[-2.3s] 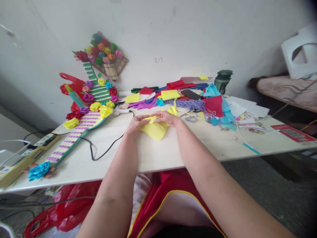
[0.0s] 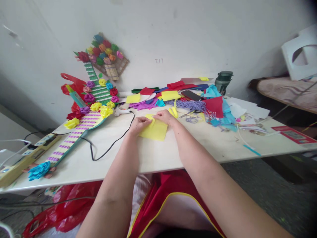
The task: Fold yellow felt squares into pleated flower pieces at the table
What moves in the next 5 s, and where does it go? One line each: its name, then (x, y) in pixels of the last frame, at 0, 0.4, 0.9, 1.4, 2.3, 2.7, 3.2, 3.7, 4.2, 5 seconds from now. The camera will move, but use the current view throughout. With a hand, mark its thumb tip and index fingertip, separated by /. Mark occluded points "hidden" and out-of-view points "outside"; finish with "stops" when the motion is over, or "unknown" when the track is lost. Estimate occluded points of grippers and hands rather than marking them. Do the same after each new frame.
yellow felt square: (154, 130) (154, 118) (152, 119) (152, 118) (156, 119) (155, 120) (154, 120) (153, 124) stops
left hand: (153, 122)/(150, 124) (147, 114)/(146, 118) (148, 115)/(147, 116) (149, 115)/(148, 117) (149, 115)/(149, 116) (151, 116)/(150, 119) (150, 117)/(143, 123) unknown
right hand: (152, 116)/(160, 119) (157, 109)/(159, 110) (151, 115)/(152, 116) (151, 116)/(151, 117) (152, 113)/(153, 113) (152, 116)/(155, 115) (153, 115)/(157, 114) (151, 119)/(153, 117) (150, 116)/(153, 117) (152, 115)/(153, 116)

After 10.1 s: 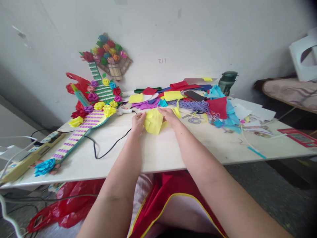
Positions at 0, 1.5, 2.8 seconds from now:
yellow felt square: (154, 121) (148, 112) (150, 111)
right hand: (156, 108)/(157, 113) (153, 114)/(155, 116) (153, 117)/(153, 113)

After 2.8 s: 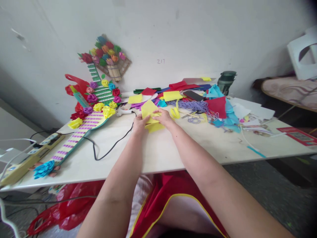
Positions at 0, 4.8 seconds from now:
yellow felt square: (150, 111) (155, 125)
left hand: (151, 115)/(149, 114) (149, 114)/(146, 120)

